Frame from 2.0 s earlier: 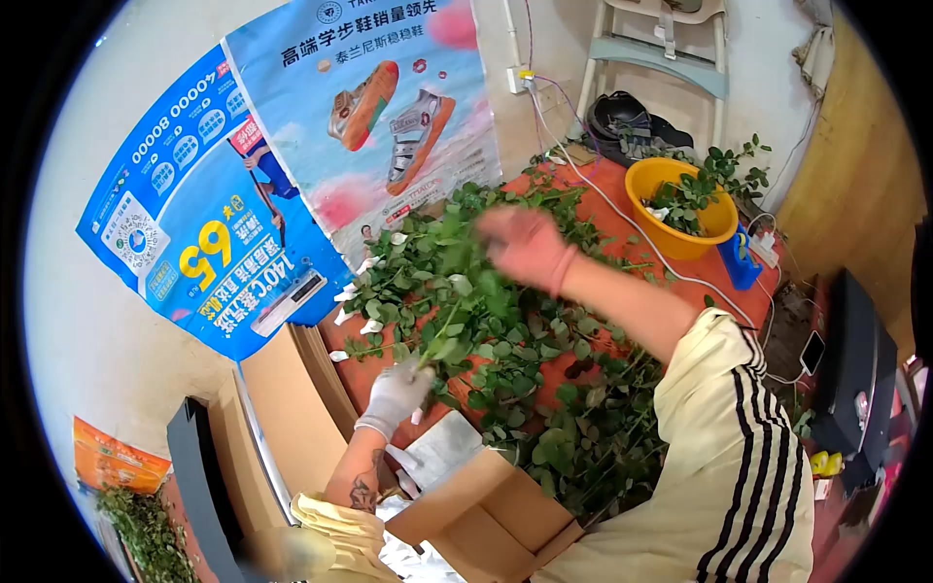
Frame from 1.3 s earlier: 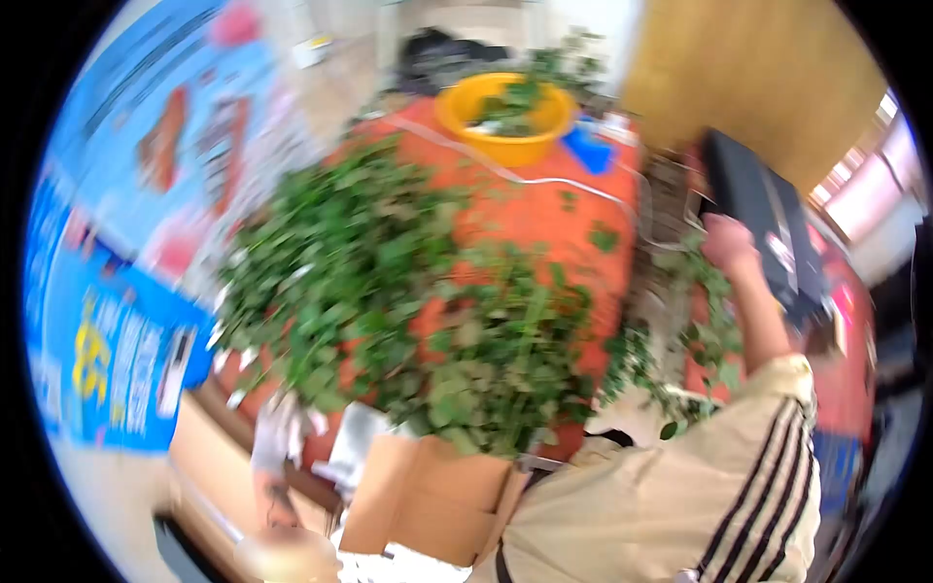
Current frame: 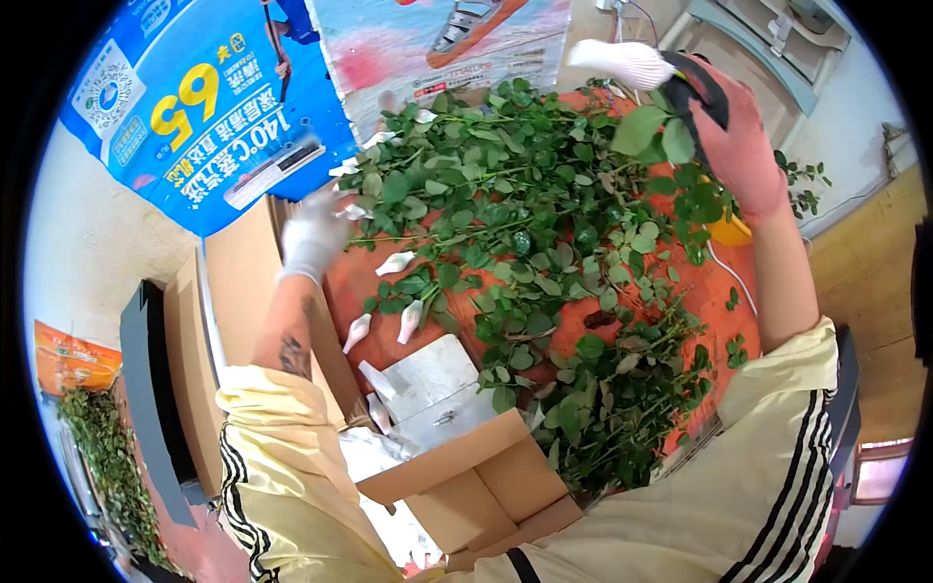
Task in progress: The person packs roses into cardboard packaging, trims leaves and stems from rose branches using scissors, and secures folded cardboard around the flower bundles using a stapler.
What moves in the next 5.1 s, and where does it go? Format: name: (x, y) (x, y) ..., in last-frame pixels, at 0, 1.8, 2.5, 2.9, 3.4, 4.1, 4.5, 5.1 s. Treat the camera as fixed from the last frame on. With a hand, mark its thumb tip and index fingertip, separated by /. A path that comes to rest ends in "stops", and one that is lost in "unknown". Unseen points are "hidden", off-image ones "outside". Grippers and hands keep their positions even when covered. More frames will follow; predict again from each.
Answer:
roses with white netted buds: (668, 124) (739, 121) (671, 116) (471, 126) (499, 233) (579, 204) (521, 51) (638, 39)
handful of leafy netted roses: hidden hidden (438, 253) (442, 300) (481, 306) (492, 295) (476, 285) (474, 302)
left hand: (345, 207)/(340, 194) (382, 323)/(382, 298) (423, 252)/(421, 228) (440, 298)/(448, 290) (473, 319)/(481, 298) (424, 295)/(425, 292) (407, 288)/(415, 291) (422, 339)/(405, 329)
right hand: (689, 98)/(680, 55) (796, 71)/(791, 62) (702, 106)/(697, 61) (470, 104)/(464, 95) (510, 228)/(502, 224) (581, 187)/(547, 172) (440, 97)/(398, 49) outside

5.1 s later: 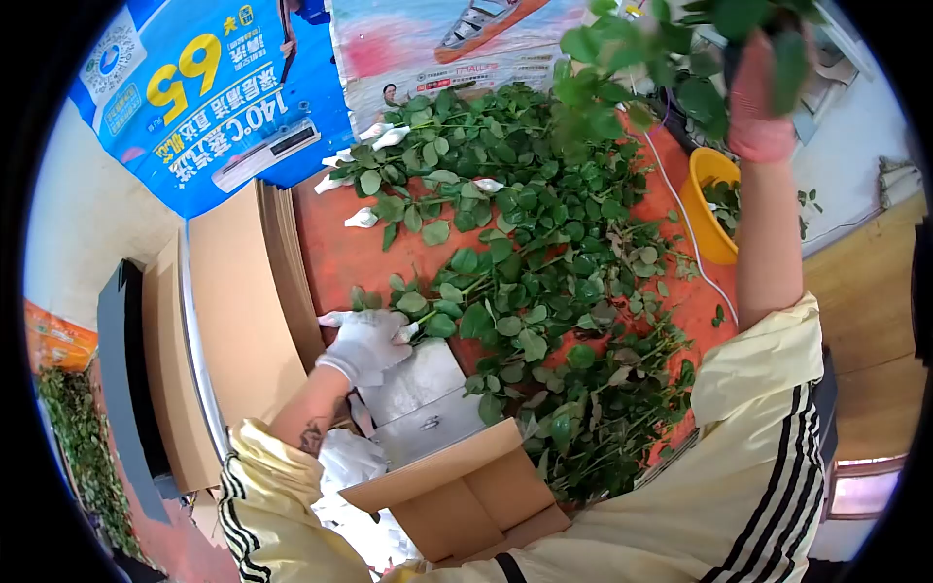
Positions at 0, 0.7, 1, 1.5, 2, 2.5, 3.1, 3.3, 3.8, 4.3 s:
roses with white netted buds: (671, 58) (535, 204) (585, 158) (699, 101) (491, 314) (418, 167) (437, 185) (461, 246) (493, 295) hidden
handful of leafy netted roses: (466, 306) (441, 302) (464, 293) (460, 286) (454, 322) (446, 302) (442, 301) hidden hidden hidden
large bunch of leafy roses: (474, 146) (474, 146) (474, 146) (474, 146) (474, 146) (474, 146) (449, 176) (467, 231) (511, 269) (572, 266)
single netted rose: hidden hidden hidden hidden hidden hidden hidden hidden (434, 193) (406, 161)
left hand: (411, 341)/(394, 329) (389, 346)/(374, 348) (387, 350)/(387, 339) (394, 278)/(389, 264) (388, 329)/(386, 322) (430, 328)/(440, 289) (436, 333)/(446, 294) (432, 357)/(434, 329) (392, 227)/(375, 236) (326, 204)/(320, 208)
right hand: (778, 34)/outside (582, 202)/(547, 160) (591, 154)/(574, 93) (703, 98)/(700, 45) (498, 300)/(465, 282) (415, 153)/(405, 141) (451, 198)/(428, 171) (466, 243)/(451, 226) (490, 286)/(482, 277) (563, 209)/(539, 168)

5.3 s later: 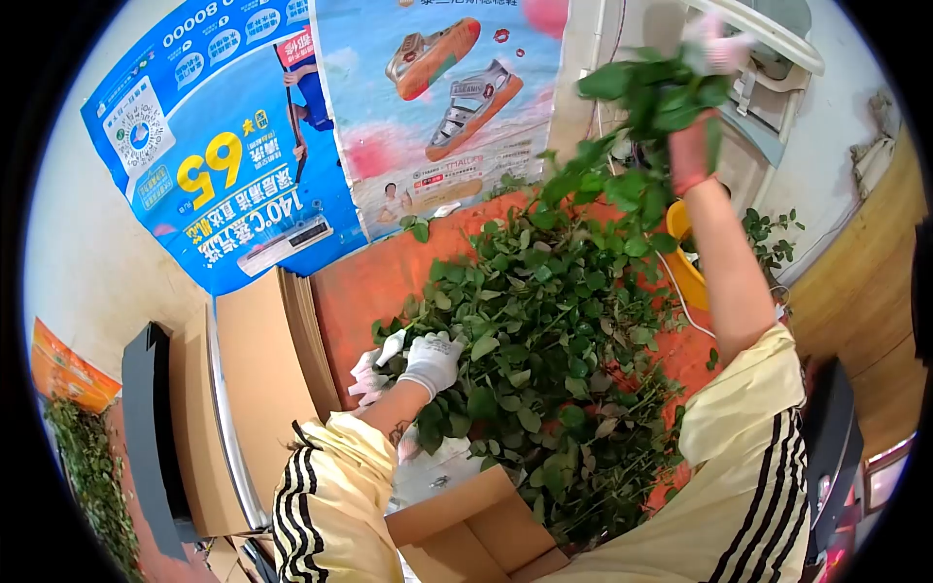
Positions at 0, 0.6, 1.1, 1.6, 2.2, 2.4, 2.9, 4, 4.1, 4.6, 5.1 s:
small bunch of pink netted roses: (649, 117) (633, 106) (627, 131) (719, 150) (671, 200) (604, 227) (503, 294) (747, 181) (738, 188) (704, 209) (713, 224)
single netted rose: hidden hidden hidden (470, 308) (482, 307) (469, 293) hidden (459, 238) (427, 238) (427, 267) hidden
single netted rose: hidden hidden hidden hidden hidden hidden hidden hidden hidden (463, 365) (382, 332)
left hand: (450, 364)/(454, 347) (452, 378)/(461, 350) (450, 372)/(440, 337) (405, 313)/(397, 300) (415, 332)/(412, 313) (422, 313)/(422, 313) (407, 278)/(445, 272) (382, 263)/(379, 255) (347, 273)/(330, 261) (426, 397)/(413, 383) (306, 353)/(306, 344)
right hand: (643, 115)/(637, 94) (645, 60)/(633, 40) (653, 37)/(635, 7) (780, 142)/(747, 103) (666, 185)/(677, 142) (636, 235)/(614, 174) (513, 289)/(485, 262) (764, 193)/(769, 158) (768, 197)/(771, 163) (754, 207)/(749, 181) (748, 220)/(730, 203)

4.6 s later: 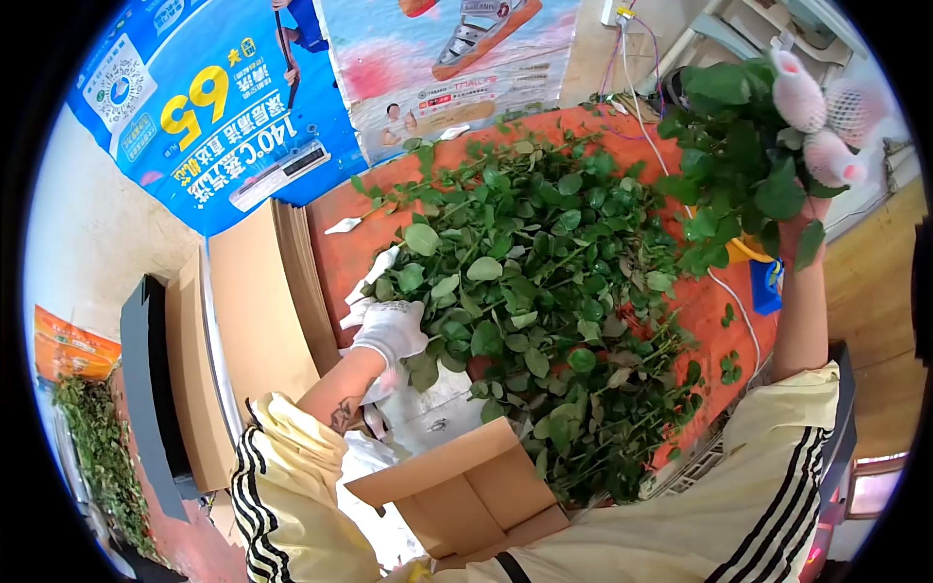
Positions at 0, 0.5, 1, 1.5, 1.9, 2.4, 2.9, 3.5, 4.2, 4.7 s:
small bunch of pink netted roses: (746, 153) (756, 171) (738, 179) (718, 183) (703, 187) (707, 200) (732, 203) (799, 220) (835, 310) (808, 298)
single netted rose: (466, 299) (378, 262) (428, 235) (437, 218) hidden hidden hidden hidden hidden hidden
single netted rose: hidden hidden hidden (454, 288) (417, 215) (446, 216) hidden hidden hidden hidden
single netted rose: hidden hidden hidden hidden hidden (461, 288) (387, 152) (454, 201) hidden hidden
single netted rose: hidden hidden hidden hidden hidden hidden hidden hidden (471, 176) (457, 218)
left hand: (425, 334)/(411, 318) (294, 289)/(295, 279) (376, 256)/(362, 246) (413, 294)/(395, 273) (358, 229)/(358, 207) (422, 301)/(410, 276) (273, 233)/(273, 222) (408, 258)/(400, 221) (387, 207)/(382, 196) (419, 317)/(412, 307)
right hand: (801, 163)/(797, 134) (794, 175)/(774, 152) (755, 184)/(752, 145) (756, 191)/(745, 152) (720, 198)/(724, 156) (737, 197)/(732, 158) (772, 198)/(762, 164) (842, 257)/(852, 228) (870, 351)/(884, 335) (856, 346)/(868, 331)

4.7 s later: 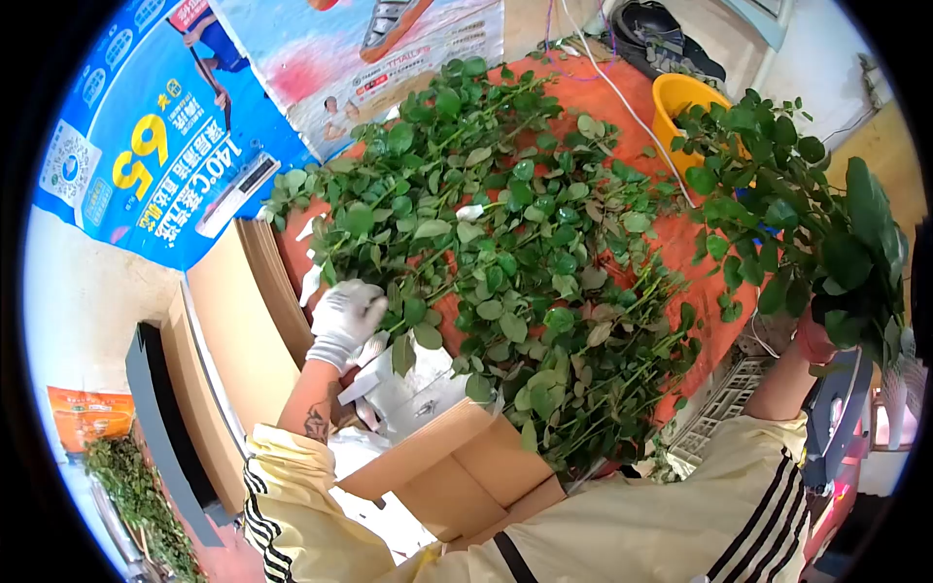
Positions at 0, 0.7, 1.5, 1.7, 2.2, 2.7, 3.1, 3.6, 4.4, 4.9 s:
small bunch of pink netted roses: (802, 226) (814, 234) (571, 426) (576, 373) (560, 385) (543, 429) (552, 416) (552, 416) (558, 402) (558, 391)
left hand: (382, 305)/(375, 296) (359, 299)/(352, 271) (494, 565)/(476, 541) (493, 560)/(476, 539) (492, 573)/(474, 555) (445, 557)/(428, 544) (447, 541)/(442, 530) (478, 541)/(446, 526) (477, 536)/(462, 526) (478, 538)/(459, 524)
right hand: (863, 280)/(875, 262) (856, 280)/(866, 259) (521, 543)/(515, 559) (488, 475)/(481, 465) (501, 479)/(471, 463) (529, 544)/(491, 527) (514, 528)/(493, 515) (506, 534)/(484, 524) (475, 487)/(465, 484) (485, 485)/(466, 480)

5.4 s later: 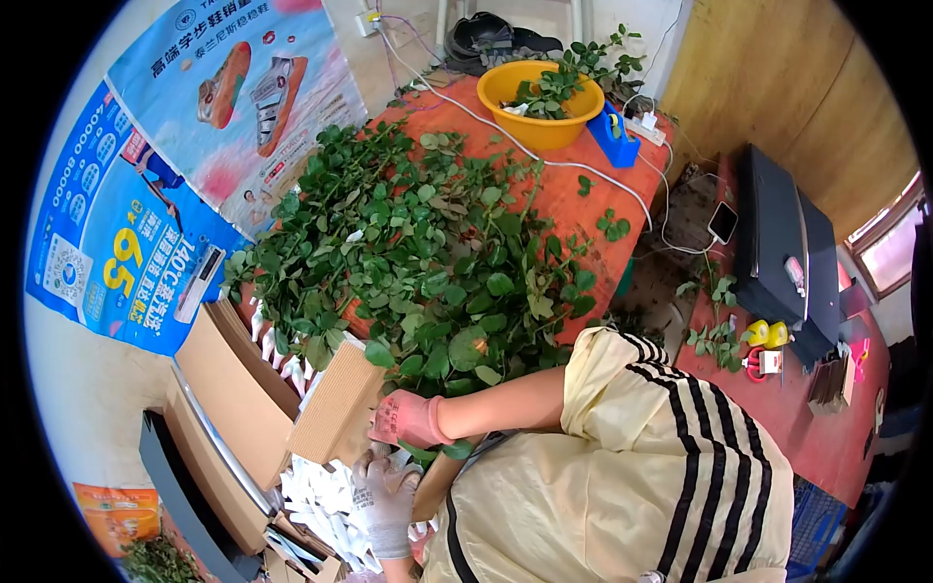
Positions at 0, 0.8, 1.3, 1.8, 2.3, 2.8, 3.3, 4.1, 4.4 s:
small bunch of pink netted roses: (452, 350) (434, 401) (434, 393) (432, 403) (439, 387) stops
pink netted rose with large leaves: hidden (317, 334) (343, 324) (338, 318) (281, 259) (281, 281) (275, 225) (282, 258) (249, 305)
left hand: (412, 480)/(385, 462) (403, 477)/(375, 458) (413, 477)/(373, 445) (413, 476)/(370, 447) (395, 475)/(353, 448) (290, 308)/(246, 267) (339, 227)/(319, 198) (286, 301)/(221, 256) (241, 341)/(218, 305)
right hand: (398, 433)/(383, 430) (308, 345)/(303, 345) (335, 332)/(336, 331) (349, 322)/(340, 320) (299, 251)/(287, 243) (310, 264)/(292, 252) (286, 202)/(268, 180) (325, 227)/(288, 205) (334, 258)/(279, 227)

